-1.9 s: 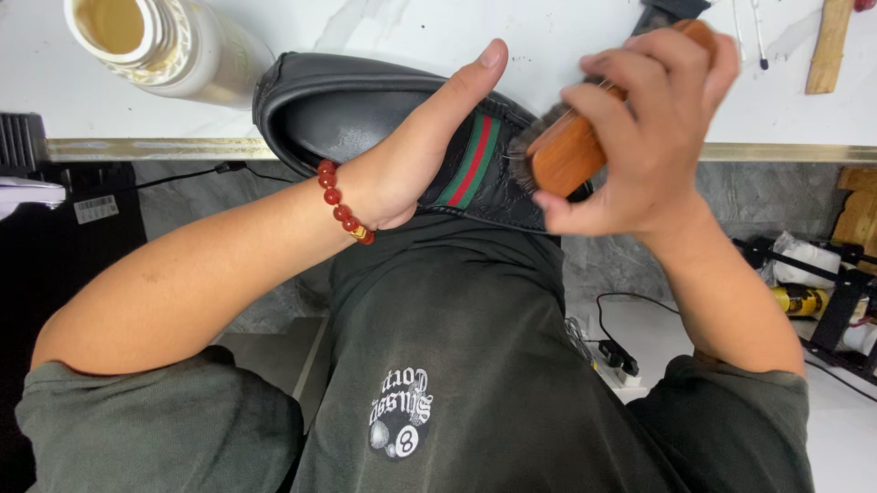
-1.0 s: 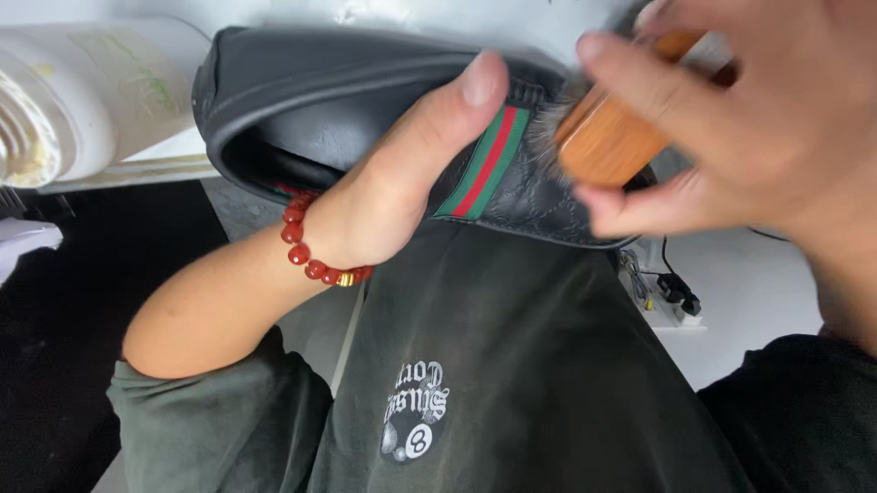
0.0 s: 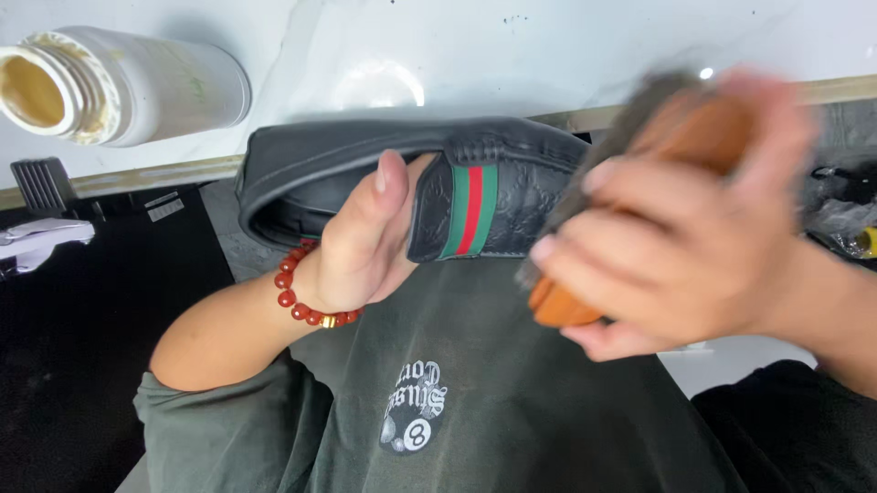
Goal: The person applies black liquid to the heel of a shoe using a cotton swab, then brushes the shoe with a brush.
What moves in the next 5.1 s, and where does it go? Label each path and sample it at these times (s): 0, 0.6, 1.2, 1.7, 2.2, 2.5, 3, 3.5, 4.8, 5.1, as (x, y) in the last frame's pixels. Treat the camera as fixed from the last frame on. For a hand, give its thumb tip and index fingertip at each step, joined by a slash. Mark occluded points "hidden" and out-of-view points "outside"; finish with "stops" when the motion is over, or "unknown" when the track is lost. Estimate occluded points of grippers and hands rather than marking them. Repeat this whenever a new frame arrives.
black leather loafer with green-red stripe: (432, 192) (463, 219) (438, 209) (441, 197) (417, 175) (410, 154) (434, 171) (440, 206) (413, 239) (418, 242)
wooden shoe brush: (637, 199) (550, 223) (530, 187) (532, 198) (665, 73) (620, 109) (712, 109) (609, 137) (629, 128) (596, 186)
left hand: (388, 155)/(503, 176) (391, 228)/(493, 199) (388, 275)/(504, 198) (382, 247)/(487, 181) (335, 237)/(428, 164) (304, 235)/(402, 148) (292, 192)/(417, 133) (375, 237)/(476, 189) (512, 387)/(510, 226) (517, 381)/(518, 218)
right hand: (592, 283)/(581, 216) (566, 232)/(533, 242) (544, 251)/(535, 233) (556, 190)/(537, 209) (598, 167)/(613, 114) (549, 227)/(579, 193) (601, 236)/(633, 169) (540, 260)/(547, 240) (509, 264)/(560, 151) (497, 313)/(520, 193)

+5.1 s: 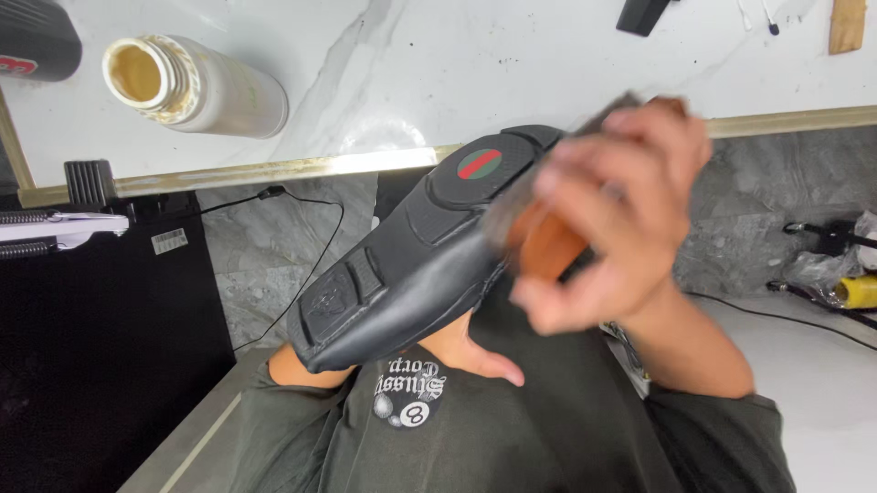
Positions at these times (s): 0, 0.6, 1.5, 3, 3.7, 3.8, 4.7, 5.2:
black leather loafer with green-red stripe: (425, 246) (432, 270) (443, 229) (448, 247) (488, 203) (478, 208) (501, 208) (445, 207)
wooden shoe brush: (575, 192) (519, 329) (661, 188) (640, 206) (593, 222) (664, 151) (491, 269) (509, 205)
left hand: (510, 379)/(515, 228) (514, 382)/(527, 225) (503, 382)/(535, 216) (435, 364)/(540, 204) (384, 158)/(545, 176) (389, 155)/(537, 174) (399, 173)/(548, 201) (387, 179)/(531, 205)
right hand: (491, 300)/(512, 197) (492, 374)/(514, 291) (544, 324)/(586, 196) (539, 268)/(599, 148) (569, 299)/(568, 256) (584, 291)/(583, 236) (498, 336)/(485, 326) (510, 254)/(501, 267)

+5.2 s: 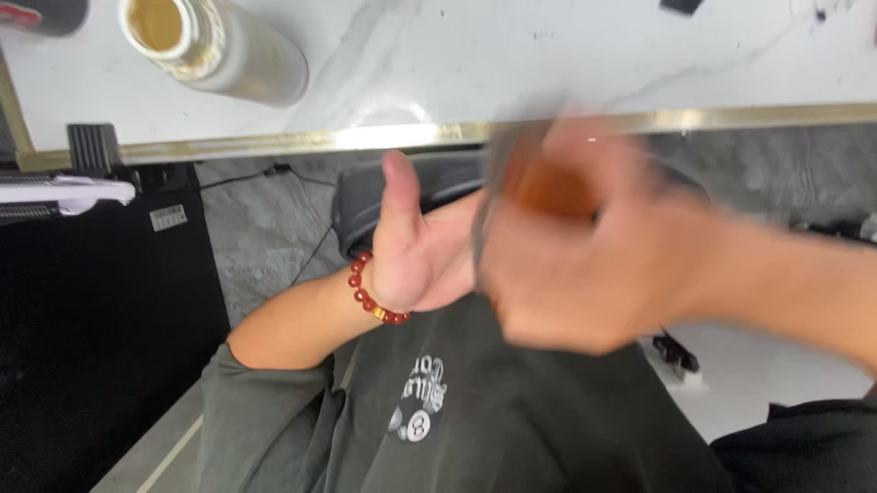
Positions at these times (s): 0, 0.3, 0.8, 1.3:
black leather loafer with green-red stripe: (459, 185) (510, 170) (579, 141) (543, 120)
wooden shoe brush: (534, 185) (653, 150) (682, 249) (580, 263)
left hand: (397, 151)/(551, 186) (355, 141)/(543, 153) (347, 187)/(524, 161) (436, 324)/(558, 183)
right hand: (531, 239)/(523, 253) (582, 298)/(594, 274) (541, 324)/(663, 266) (480, 366)/(578, 283)

